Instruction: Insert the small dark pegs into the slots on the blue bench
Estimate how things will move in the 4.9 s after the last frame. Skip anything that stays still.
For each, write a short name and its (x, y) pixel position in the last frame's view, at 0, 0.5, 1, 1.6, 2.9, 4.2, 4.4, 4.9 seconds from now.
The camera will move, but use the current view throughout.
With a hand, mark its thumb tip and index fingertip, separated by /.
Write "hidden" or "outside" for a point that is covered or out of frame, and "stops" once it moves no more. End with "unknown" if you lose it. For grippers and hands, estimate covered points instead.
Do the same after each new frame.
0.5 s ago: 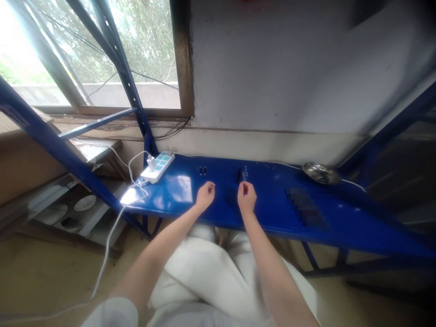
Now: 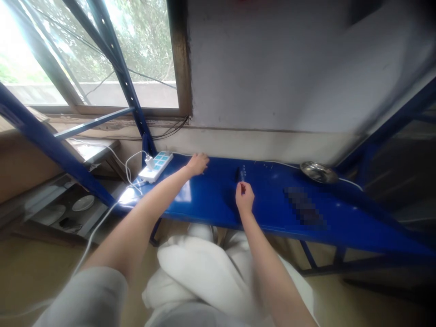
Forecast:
small dark peg: (203, 171) (204, 171) (206, 171) (220, 167) (226, 178) (233, 173) (219, 172) (219, 173)
left hand: (207, 167)/(209, 165) (203, 168)/(204, 169) (204, 167)/(206, 170) (215, 166)/(218, 164) (220, 176)/(220, 175) (211, 171)/(209, 171) (219, 176)/(217, 176) (216, 175)/(216, 175)
right hand: (240, 185)/(238, 184) (240, 185)/(238, 184) (240, 185)/(238, 184) (238, 181)/(237, 181) (243, 175)/(240, 188) (234, 176)/(233, 177) (227, 174)/(225, 174) (219, 179)/(219, 179)

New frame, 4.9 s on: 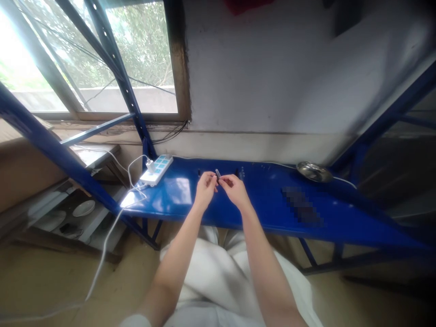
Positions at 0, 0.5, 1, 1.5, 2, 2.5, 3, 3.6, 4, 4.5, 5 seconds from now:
small dark peg: (219, 175) (222, 179) (244, 182) (238, 182) stops
small dark peg: (200, 172) (200, 172) (200, 172) (200, 172) (200, 172) (200, 172) (200, 172) (201, 173) (214, 164) (222, 172) (223, 172)
left hand: (216, 176)/(216, 177) (219, 179)/(221, 179) (213, 191)/(214, 189) (213, 192)/(215, 192) (213, 192)/(215, 192) (213, 192)/(215, 192) (196, 175)/(196, 171) (200, 174)/(200, 172) (209, 162)/(212, 162) (219, 172)/(221, 170) (217, 171)/(220, 170)
right hand: (219, 180)/(219, 181) (219, 182)/(221, 187) (241, 184)/(242, 185) (237, 185)/(236, 186) (237, 186)/(237, 186) (242, 186)/(242, 188) (242, 188)/(246, 185) (232, 182)/(232, 181) (235, 172)/(231, 180) (232, 168)/(229, 182) (232, 167)/(230, 181)

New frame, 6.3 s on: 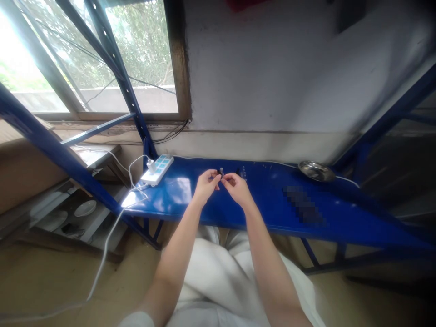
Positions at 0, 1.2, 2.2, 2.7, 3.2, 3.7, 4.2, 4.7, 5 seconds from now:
small dark peg: (221, 174) (239, 188) (238, 188) (222, 168) (219, 166) (222, 165) (224, 168) (219, 170) (205, 174)
left hand: (221, 175)/(220, 174) (237, 191)/(235, 192) (234, 188)/(236, 186) (226, 168)/(225, 166) (223, 166)/(222, 165) (220, 165)/(220, 163) (223, 169)/(222, 166) (221, 172)/(219, 175) (207, 178)/(206, 178)
right hand: (222, 179)/(223, 180) (244, 192)/(245, 192) (244, 192)/(244, 192) (242, 177)/(243, 179) (233, 176)/(233, 179) (233, 174)/(233, 176) (229, 173)/(229, 175) (224, 175)/(222, 174) (225, 182)/(222, 178)

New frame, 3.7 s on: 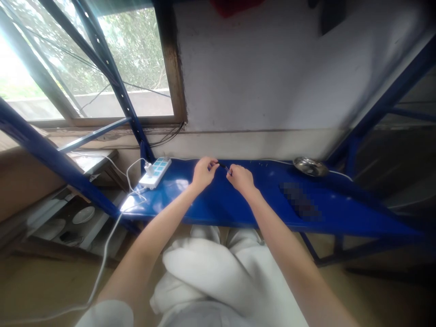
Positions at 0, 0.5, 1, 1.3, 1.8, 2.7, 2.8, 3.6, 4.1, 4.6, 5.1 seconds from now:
small dark peg: (238, 182) (238, 182) (238, 182) (238, 182) (238, 182) (238, 182) (238, 182) (238, 182) (229, 182) (222, 181) (221, 181)
small dark peg: (218, 164) (220, 168) (216, 170) (203, 175) stops
left hand: (217, 165)/(217, 163) (220, 168)/(218, 165) (218, 172)/(216, 175) (205, 178)/(204, 179) (201, 181)/(201, 181) (202, 180)/(200, 180) (203, 180)/(201, 180) (232, 186)/(236, 180) (228, 183)/(229, 183) (223, 181)/(223, 181) (221, 181)/(222, 180)
right hand: (230, 173)/(230, 175) (226, 172)/(226, 174) (222, 175)/(220, 174) (223, 181)/(220, 177) (222, 184)/(220, 181) (225, 186)/(222, 184) (227, 185)/(225, 184) (241, 186)/(243, 185) (241, 185)/(242, 185) (241, 185)/(241, 185) (229, 183)/(228, 185)

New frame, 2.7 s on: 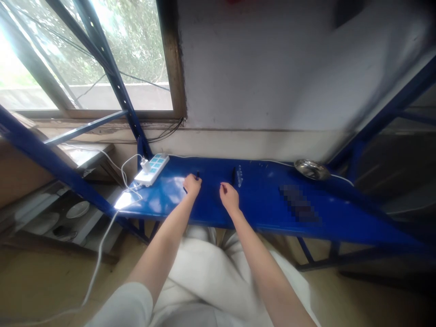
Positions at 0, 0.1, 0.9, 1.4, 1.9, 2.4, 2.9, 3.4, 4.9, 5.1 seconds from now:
small dark peg: (237, 183) (237, 183) (237, 183) (228, 183) (220, 182) (219, 182) (223, 183) (225, 183) (202, 174) (202, 174)
left hand: (199, 179)/(197, 179) (201, 179)/(199, 179) (231, 187)/(235, 181) (226, 183)/(227, 183) (221, 181)/(222, 181) (219, 182)/(220, 181) (221, 184)/(224, 180) (225, 184)/(225, 184) (202, 171)/(203, 171) (201, 171)/(203, 171)
right hand: (223, 186)/(220, 184) (225, 185)/(223, 184) (239, 187)/(242, 185) (239, 186)/(241, 185) (239, 186)/(240, 186) (227, 184)/(226, 186) (225, 185)/(224, 186) (228, 185)/(227, 184) (237, 185)/(234, 184) (237, 186)/(235, 184)

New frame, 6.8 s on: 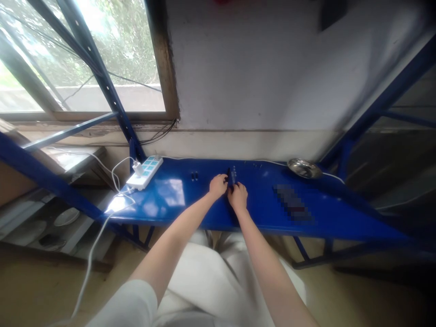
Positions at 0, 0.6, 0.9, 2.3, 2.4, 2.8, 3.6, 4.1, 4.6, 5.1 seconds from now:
small dark peg: (227, 179) (222, 177) (218, 174) (218, 179) (219, 179) (212, 167) (200, 175) stops
left hand: (226, 182)/(228, 177) (222, 178)/(223, 177) (219, 177)/(220, 175) (218, 180)/(219, 178) (219, 181)/(220, 179) (211, 167)/(213, 166) (200, 172)/(201, 173) (200, 173)/(201, 173) (213, 165)/(215, 164) (224, 184)/(229, 171)
right hand: (232, 188)/(231, 185) (229, 187)/(232, 181) (228, 187)/(231, 181) (223, 189)/(220, 183) (223, 189)/(220, 184) (224, 189)/(220, 184) (226, 189)/(221, 185) (226, 189)/(221, 185) (228, 189)/(223, 186) (233, 189)/(229, 186)

